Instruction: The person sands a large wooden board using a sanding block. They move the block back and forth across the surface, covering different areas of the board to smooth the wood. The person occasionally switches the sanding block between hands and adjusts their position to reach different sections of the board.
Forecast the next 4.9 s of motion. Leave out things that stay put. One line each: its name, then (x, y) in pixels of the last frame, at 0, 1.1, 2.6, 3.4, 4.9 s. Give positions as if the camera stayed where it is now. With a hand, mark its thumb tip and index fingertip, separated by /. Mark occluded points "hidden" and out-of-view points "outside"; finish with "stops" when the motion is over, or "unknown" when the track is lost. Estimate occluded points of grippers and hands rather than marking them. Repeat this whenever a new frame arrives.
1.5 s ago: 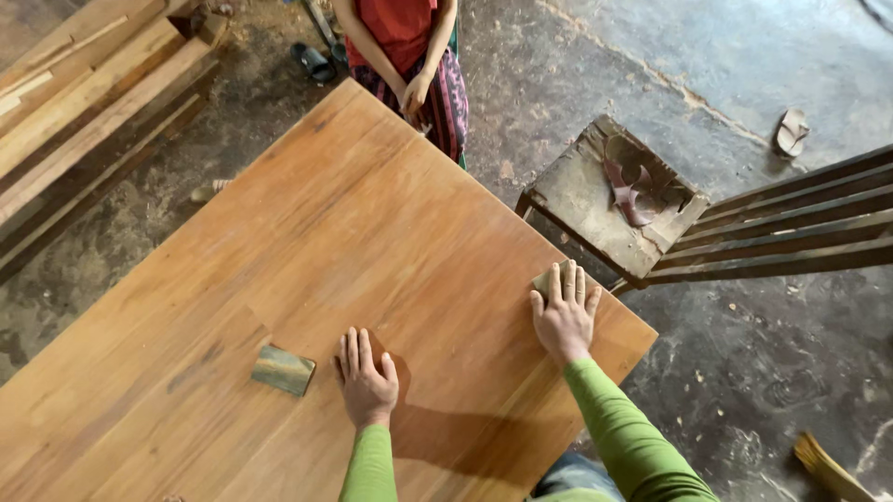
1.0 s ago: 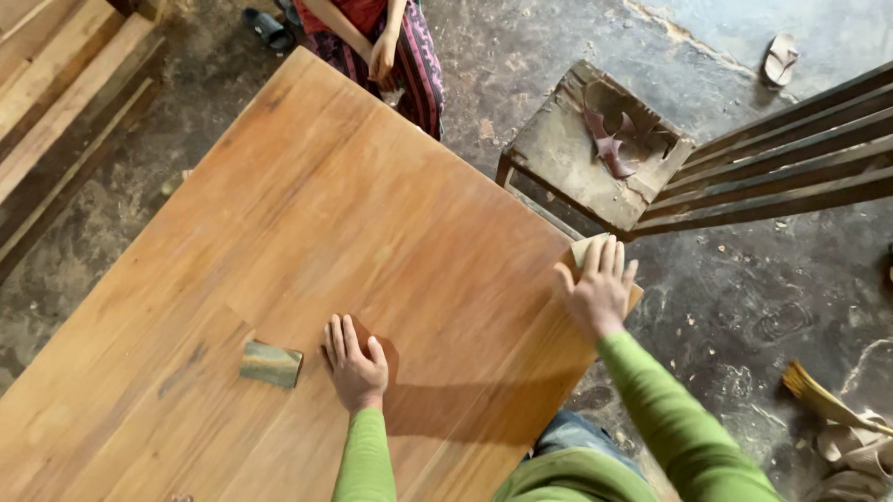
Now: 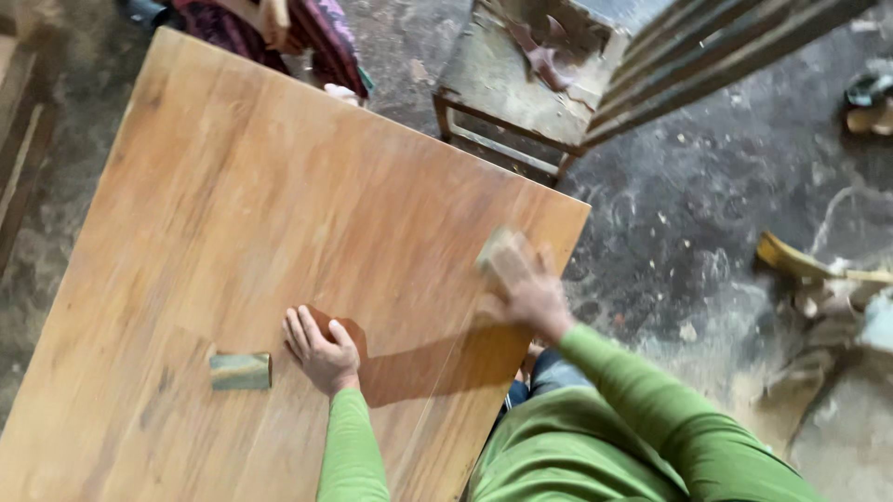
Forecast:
grey-green sanding block: (500, 255) (412, 432) (408, 368) (376, 324) (321, 309)
green sandpaper pad with yellow streak: (240, 371) (240, 371) (240, 371) outside outside
left hand: (335, 319)/(302, 304) outside (366, 453)/(329, 447) (260, 467)/(222, 475) (235, 363)/(192, 370)
right hand: (482, 301)/(493, 249) (439, 470)/(401, 434) (416, 413)/(394, 367) (367, 379)/(365, 318) (355, 337)/(333, 290)

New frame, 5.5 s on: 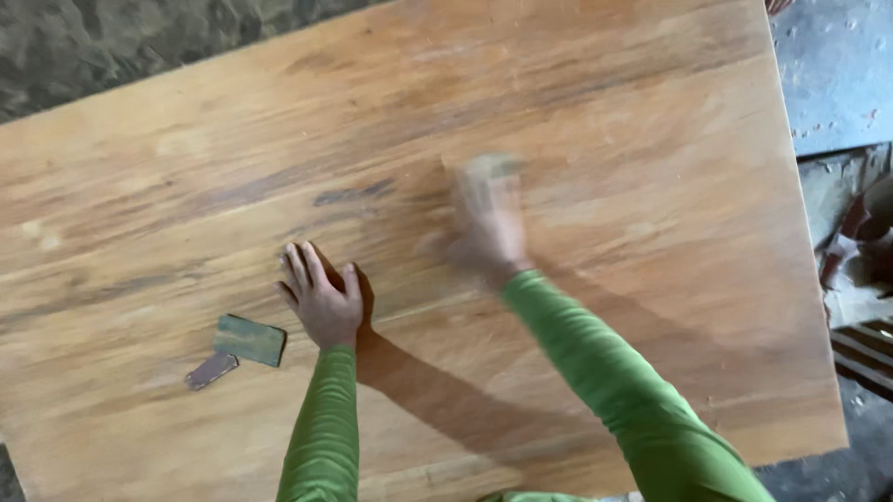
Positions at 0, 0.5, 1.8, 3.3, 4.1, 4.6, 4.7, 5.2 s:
grey-green sanding block: (490, 176) (541, 68) (420, 135) (330, 171) (574, 158) (466, 229) (442, 249) (501, 231)
left hand: (349, 268)/(304, 247) (342, 262)/(298, 242) (347, 263)/(306, 241) (329, 248)/(297, 221) (331, 248)/(291, 222) (340, 252)/(304, 227) stops
right hand: (440, 233)/(463, 169) (483, 108)/(541, 45) (390, 189)/(397, 126) (311, 248)/(324, 173) (507, 175)/(566, 138) (467, 240)/(460, 204) (414, 309)/(435, 246) (469, 278)/(490, 222)

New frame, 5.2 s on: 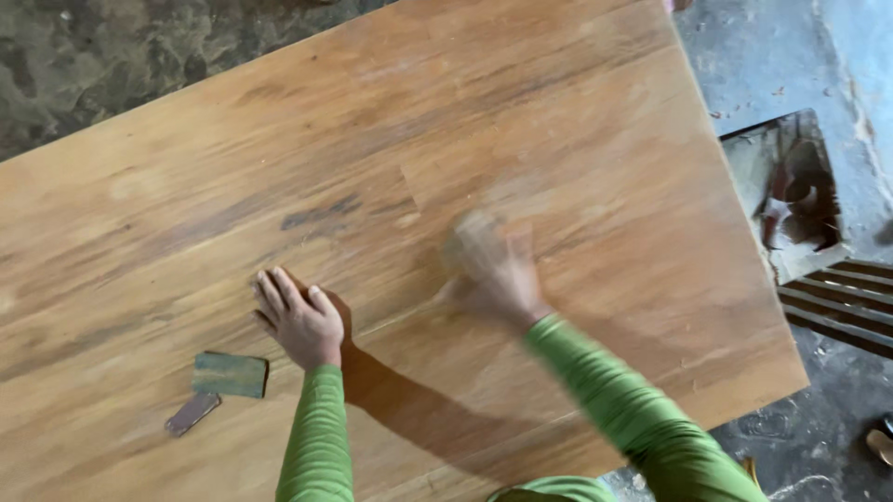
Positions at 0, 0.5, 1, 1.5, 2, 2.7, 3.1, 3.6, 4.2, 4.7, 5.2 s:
grey-green sanding block: (472, 238) (519, 207) (548, 195) (564, 206) (527, 223) (497, 238) (498, 241) (498, 222) (488, 230) (483, 194) (488, 202)
left hand: (315, 285)/(273, 266) (315, 288)/(274, 270) (317, 284)/(276, 265) (317, 284)/(275, 266) (317, 286)/(275, 269) (319, 285)/(276, 268) (316, 285)/(273, 268) (317, 289)/(274, 272) (313, 289)/(269, 272) (317, 275)/(275, 259) (513, 243)/(501, 192)
right hand: (446, 290)/(460, 231) (483, 255)/(504, 203) (495, 228)/(539, 178) (503, 244)/(546, 192) (468, 260)/(515, 211) (453, 295)/(488, 237) (451, 298)/(487, 238) (446, 278)/(488, 223) (437, 277)/(481, 223) (559, 165)/(608, 143) (569, 175)/(625, 155)

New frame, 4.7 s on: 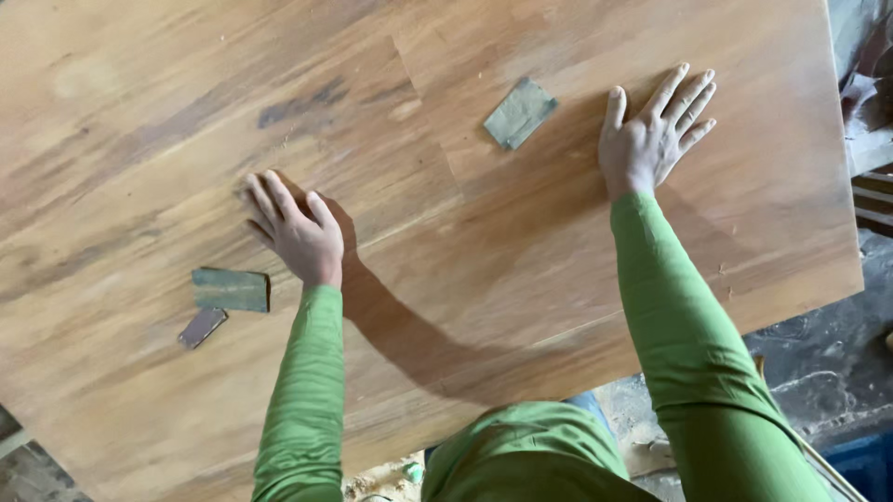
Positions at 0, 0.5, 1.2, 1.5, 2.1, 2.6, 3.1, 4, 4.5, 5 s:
grey-green sanding block: (519, 113) (523, 124) (475, 122) (479, 116) (477, 113) (464, 120) (489, 105) (448, 119) (443, 125) (445, 128)
left hand: (316, 187)/(268, 163) (546, 179)/(543, 113) (510, 178)/(494, 108) (512, 170)/(501, 98) (514, 169)/(501, 98) (501, 178)/(488, 106) (525, 176)/(512, 92) (481, 192)/(471, 114) (482, 192)/(469, 116) (491, 189)/(473, 114)
right hand: (620, 86)/(690, 63) (630, 101)/(707, 82) (630, 110)/(706, 92) (632, 107)/(708, 90) (632, 111)/(708, 94) (630, 107)/(708, 90) (629, 109)/(705, 91) (639, 103)/(718, 89) stops

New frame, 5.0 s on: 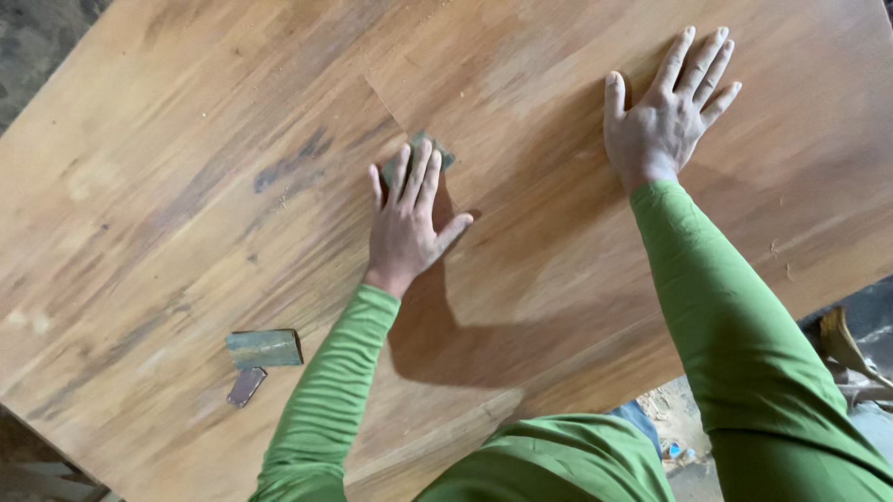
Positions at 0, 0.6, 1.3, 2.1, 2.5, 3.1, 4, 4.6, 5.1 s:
grey-green sanding block: (416, 162) (409, 165) (472, 147) (522, 137) (522, 127) (580, 146) (618, 99) (583, 136) (532, 192)
left hand: (473, 213)/(432, 147) (469, 213)/(425, 151) (535, 215)/(485, 140) (588, 197)/(539, 130) (401, 227)/(341, 215) (354, 261)/(295, 265) (350, 264)/(292, 269) (351, 261)/(294, 262) (355, 257)/(298, 258)
right hand: (611, 78)/(695, 32) (604, 78)/(688, 31) (601, 76)/(684, 26) (600, 75)/(680, 28) (595, 70)/(674, 20) (535, 218)/(561, 151) (570, 156)/(603, 95) (526, 205)/(567, 130) (517, 267)/(519, 190)

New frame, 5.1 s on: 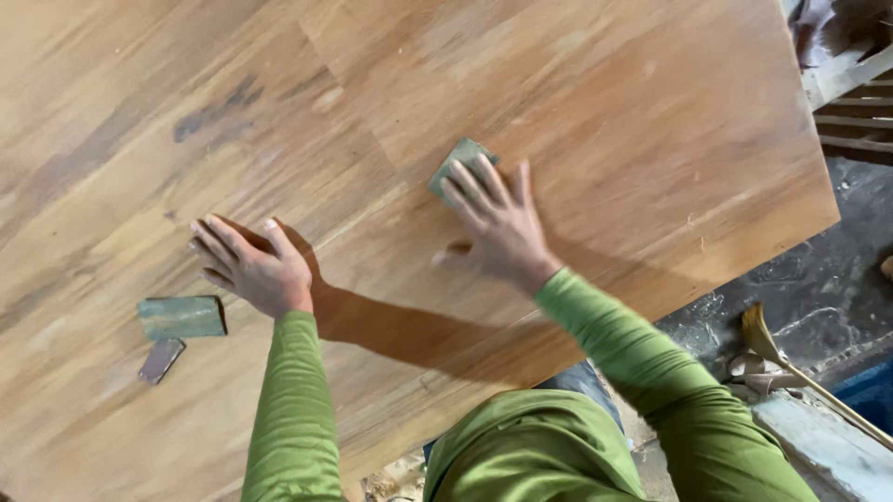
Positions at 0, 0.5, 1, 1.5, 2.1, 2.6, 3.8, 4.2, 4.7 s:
grey-green sanding block: (463, 170) (529, 88) (622, 7) outside (562, 70) (515, 140) (680, 73) (541, 182) (503, 176)
left hand: (272, 222)/(204, 217) (271, 222)/(207, 218) (270, 224)/(204, 222) (280, 224)/(214, 222) (282, 226)/(214, 222) (293, 225)/(229, 220) (299, 221)/(236, 220) (298, 217)/(234, 215) (296, 211)/(231, 209)
right hand: (441, 244)/(447, 165) (488, 156)/(514, 83) (567, 70)/(590, 11) (616, 54)/(662, 21) (537, 103)/(548, 51) (505, 171)/(525, 125) (610, 144)/(660, 86) (523, 236)/(537, 172) (517, 214)/(500, 171)

